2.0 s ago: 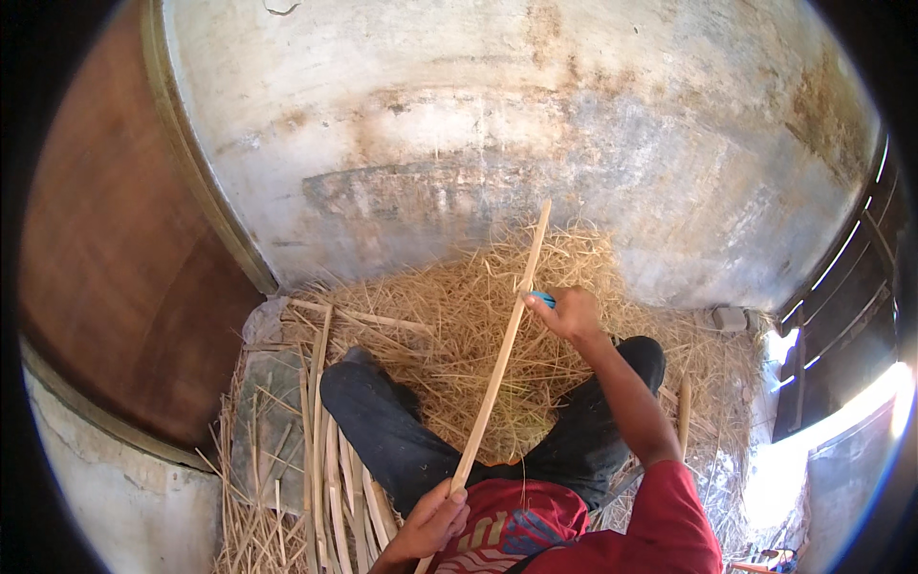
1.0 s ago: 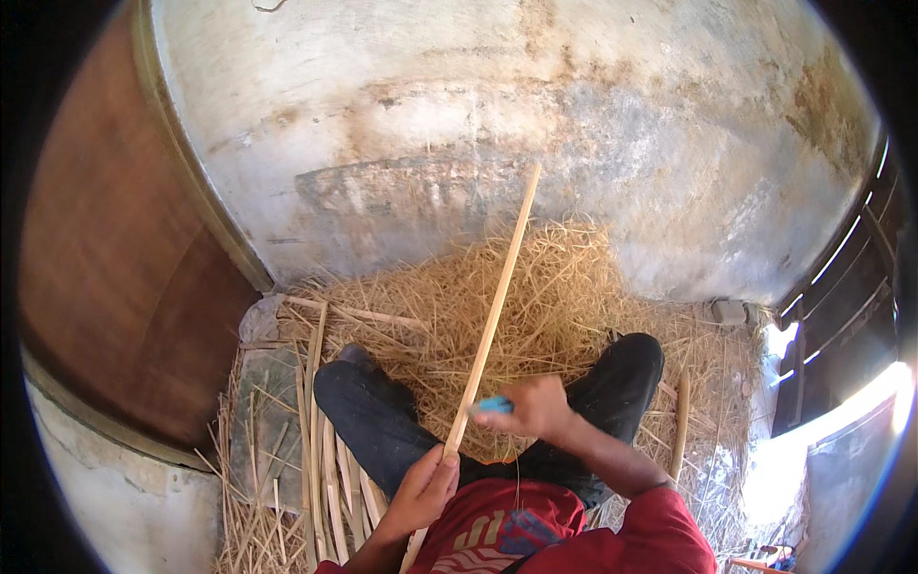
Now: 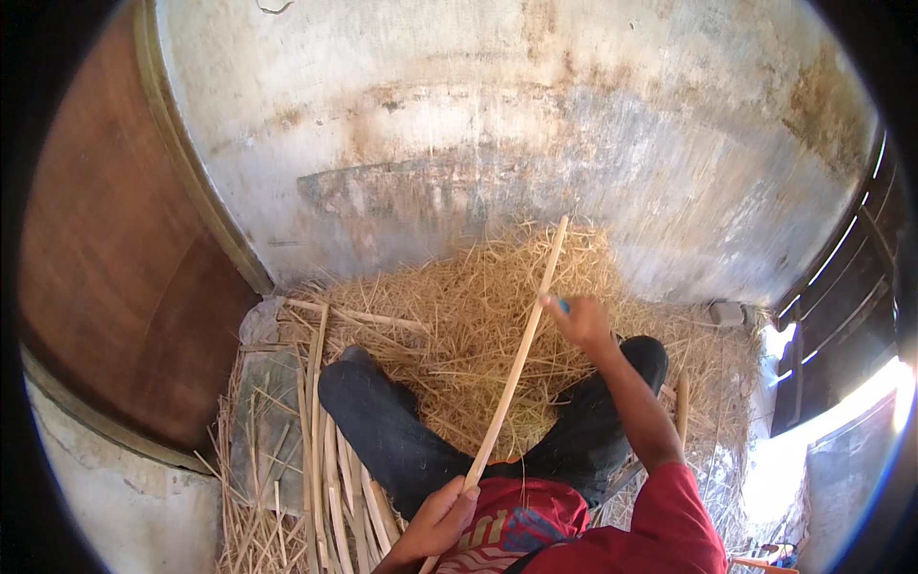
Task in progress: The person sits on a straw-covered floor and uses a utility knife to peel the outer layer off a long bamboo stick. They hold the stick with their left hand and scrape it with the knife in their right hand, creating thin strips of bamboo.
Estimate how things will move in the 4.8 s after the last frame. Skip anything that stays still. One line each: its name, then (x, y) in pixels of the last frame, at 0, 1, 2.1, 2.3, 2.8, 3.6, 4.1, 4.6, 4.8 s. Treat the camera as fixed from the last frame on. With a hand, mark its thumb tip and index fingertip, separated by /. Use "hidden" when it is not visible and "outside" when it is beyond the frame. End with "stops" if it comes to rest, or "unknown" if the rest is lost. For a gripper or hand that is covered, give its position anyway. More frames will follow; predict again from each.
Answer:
long bamboo stick: (511, 385) (498, 376) (472, 362) (475, 355) (499, 369) (477, 356) (510, 374) (468, 356) (487, 343)
blue utility knife: (559, 304) (529, 333) (494, 403) (487, 416) (537, 306) (512, 295) (582, 237) (521, 353) (494, 395)
left hand: (471, 488)/(468, 503) (466, 482)/(466, 498) (441, 490)/(449, 500) (449, 463)/(455, 481) (462, 482)/(462, 497) (450, 486)/(454, 494) (457, 514)/(469, 503) (445, 471)/(448, 486) (455, 461)/(454, 478)
right hand: (535, 310)/(560, 329) (509, 355)/(533, 352) (558, 277)/(576, 307) (483, 411)/(513, 397) (507, 337)/(537, 340) (496, 310)/(526, 306) (563, 234)/(587, 248) (514, 356)/(534, 361) (482, 408)/(517, 391)

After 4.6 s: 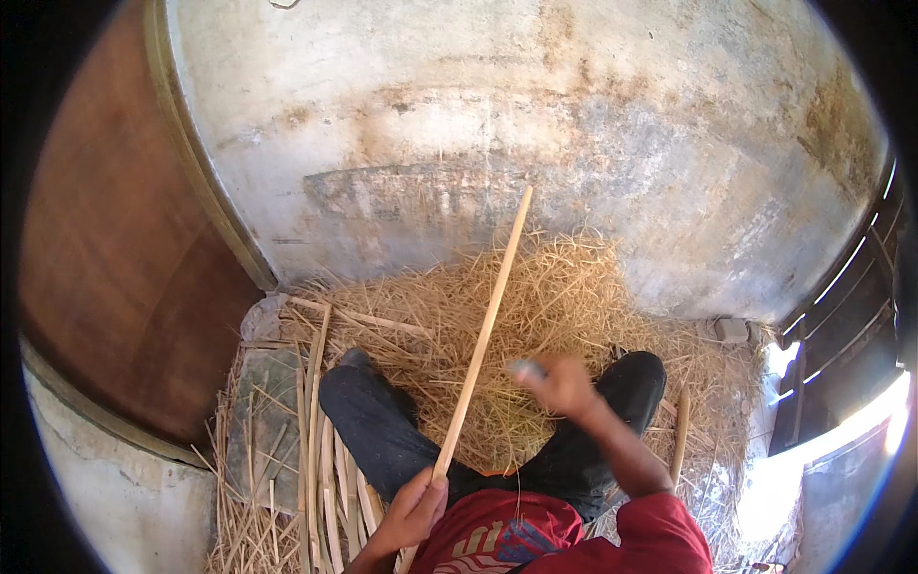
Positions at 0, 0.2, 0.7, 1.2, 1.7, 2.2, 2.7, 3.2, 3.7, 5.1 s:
long bamboo stick: (473, 370) (494, 358) (514, 385) (486, 376) (490, 374) (489, 370) (537, 399) (500, 367) (473, 358) (475, 390)
blue utility knife: (528, 369) (498, 411) (573, 283) (531, 374) (501, 389) (510, 361) (506, 386) (502, 411) (499, 337) (481, 430)
left hand: (443, 485)/(446, 499) (454, 475)/(452, 491) (465, 507)/(464, 515) (451, 486)/(464, 484) (456, 488)/(461, 465) (451, 488)/(459, 467) (456, 528)/(468, 511) (455, 489)/(469, 471) (438, 496)/(457, 480) (448, 495)/(447, 469)
right hand: (521, 372)/(540, 376) (485, 423)/(522, 407) (557, 278)/(574, 303) (521, 375)/(543, 380) (494, 393)/(529, 388) (495, 373)/(528, 355) (631, 235)/(641, 265) (488, 430)/(528, 405) (488, 342)/(524, 333) (470, 443)/(498, 423)

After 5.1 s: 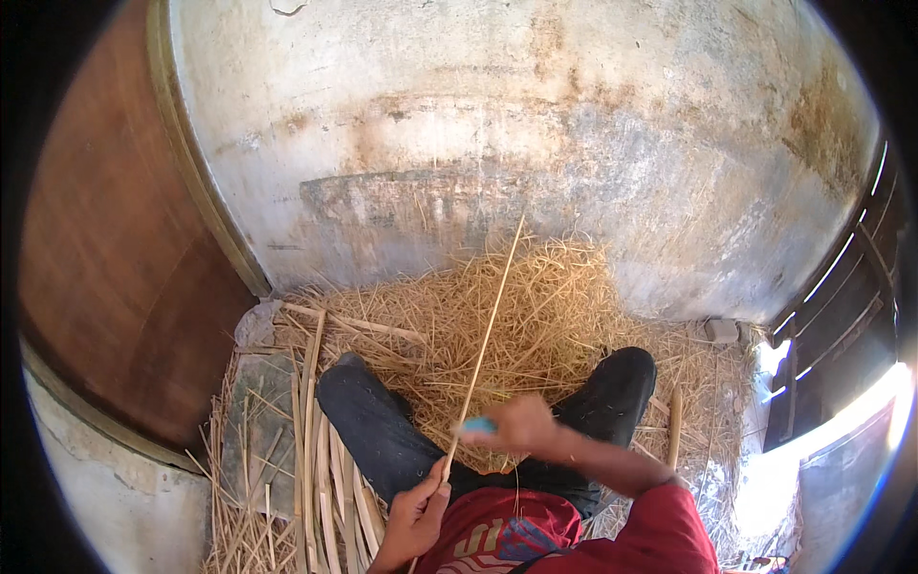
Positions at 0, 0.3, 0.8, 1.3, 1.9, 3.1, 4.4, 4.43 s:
long bamboo stick: (472, 386) (473, 397) (481, 394) (519, 412) (479, 370) (514, 393) (484, 381) (487, 381)
blue utility knife: (478, 426) (498, 384) (486, 415) (491, 399) (497, 379) (598, 223) (490, 411) (501, 388)
left hand: (448, 490)/(446, 465) (446, 490)/(441, 463) (446, 498)/(444, 472) (447, 533)/(451, 515) (448, 475)/(449, 450) (448, 534)/(452, 518) (452, 493)/(450, 465) (451, 493)/(450, 465)
right hand: (468, 438)/(494, 419) (476, 404)/(504, 398) (481, 416)/(507, 404) (616, 245)/(628, 274) (480, 402)/(513, 390) (581, 213)/(600, 244) (483, 408)/(511, 394) (485, 404)/(511, 388)

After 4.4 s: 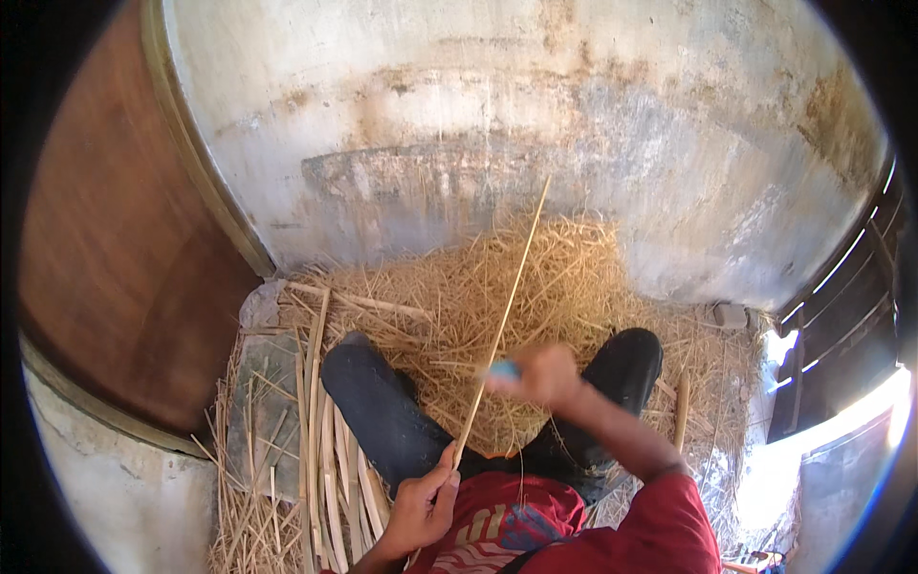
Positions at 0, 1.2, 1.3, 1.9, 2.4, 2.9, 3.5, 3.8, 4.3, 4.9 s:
long bamboo stick: (489, 363) (476, 349) (486, 356) (501, 368) (460, 360) (477, 348) (471, 339) (478, 330) (518, 343) (481, 310)
blue utility knife: (503, 370) (489, 423) (495, 392) (557, 260) (514, 326) (495, 335) (494, 313) (487, 352) (586, 216) (507, 314)
left hand: (452, 481)/(451, 451) (447, 464)/(442, 435) (455, 468)/(450, 440) (452, 494)/(453, 464) (432, 451)/(443, 432) (447, 451)/(451, 427) (446, 450)/(457, 427) (443, 452)/(453, 429) (459, 472)/(467, 461) (450, 389)/(471, 383)
right hand: (487, 387)/(515, 370) (480, 436)/(514, 416) (483, 403)/(516, 389) (539, 266)/(569, 278) (503, 334)/(537, 336) (482, 351)/(518, 342) (479, 330)/(518, 322) (477, 370)/(501, 347) (572, 208)/(591, 227) (499, 328)/(522, 317)

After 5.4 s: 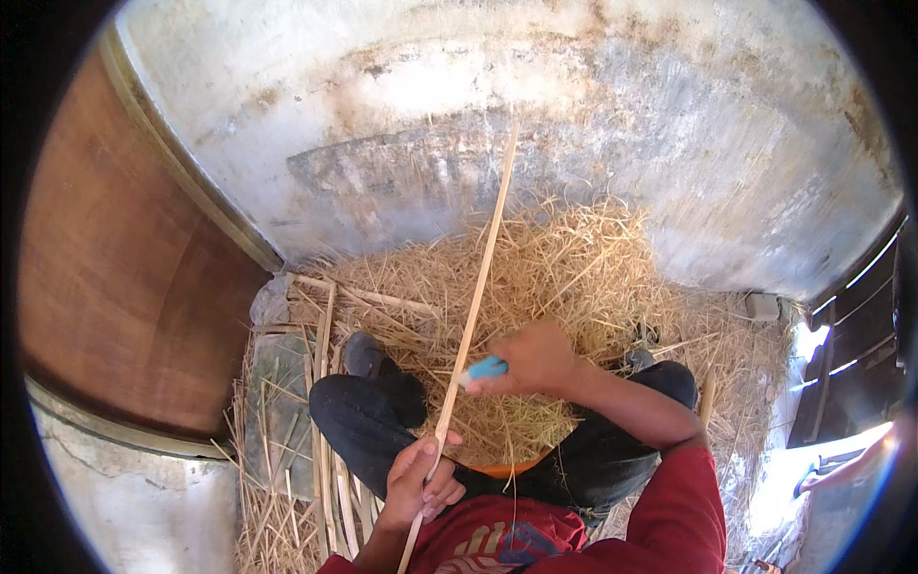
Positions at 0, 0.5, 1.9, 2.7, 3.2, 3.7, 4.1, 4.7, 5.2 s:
long bamboo stick: (468, 340) (495, 351) (481, 367) (470, 332) (471, 317) (510, 325) (519, 365) (476, 321) (505, 326)
blue utility knife: (485, 369) (539, 270) hidden (485, 357) (487, 357) (571, 202) (548, 242) (495, 328) (556, 242)
left hand: (425, 443)/(457, 439) (441, 465)/(471, 468) (430, 496)/(446, 501) (439, 437)/(461, 441) (434, 451)/(455, 456) (448, 485)/(467, 487) (442, 520)/(446, 517) (448, 429)/(462, 432) (459, 457)/(476, 462)
right hand: (474, 392)/(511, 361) (509, 291)/(540, 296) (570, 220)/(599, 254) (473, 391)/(511, 358) (474, 380)/(508, 352) (558, 197)/(580, 211) (631, 212)/(641, 241) (481, 349)/(518, 332) (529, 262)/(550, 268)

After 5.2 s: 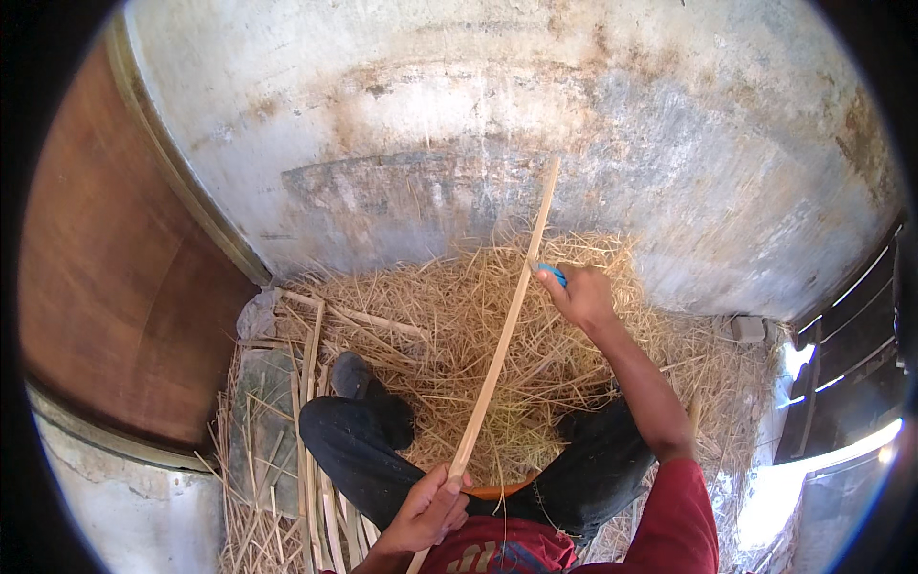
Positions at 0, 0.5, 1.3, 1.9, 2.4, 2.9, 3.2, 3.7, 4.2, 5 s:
long bamboo stick: (501, 354) (499, 353) (474, 352) (472, 360) (499, 364) (529, 402) (451, 380) (477, 359) (517, 373) (478, 351)
blue utility knife: (551, 271) (542, 275) (483, 386) (486, 367) (538, 280) (524, 310) (515, 331) (483, 394) (576, 257) (497, 345)
left hand: (455, 481)/(470, 486) (457, 490)/(463, 493) (445, 462)/(449, 434) (449, 477)/(445, 445) (460, 496)/(458, 461) (437, 553)/(443, 525) (430, 477)/(428, 445) (450, 485)/(443, 450) (448, 526)/(448, 496) (449, 458)/(464, 432)
right hand: (525, 291)/(544, 296) (531, 271)/(554, 274) (473, 401)/(504, 379) (475, 385)/(496, 366) (524, 285)/(548, 291) (624, 227)/(628, 256) (497, 338)/(531, 343) (472, 418)/(506, 391) (554, 256)/(574, 272) (484, 358)/(517, 343)

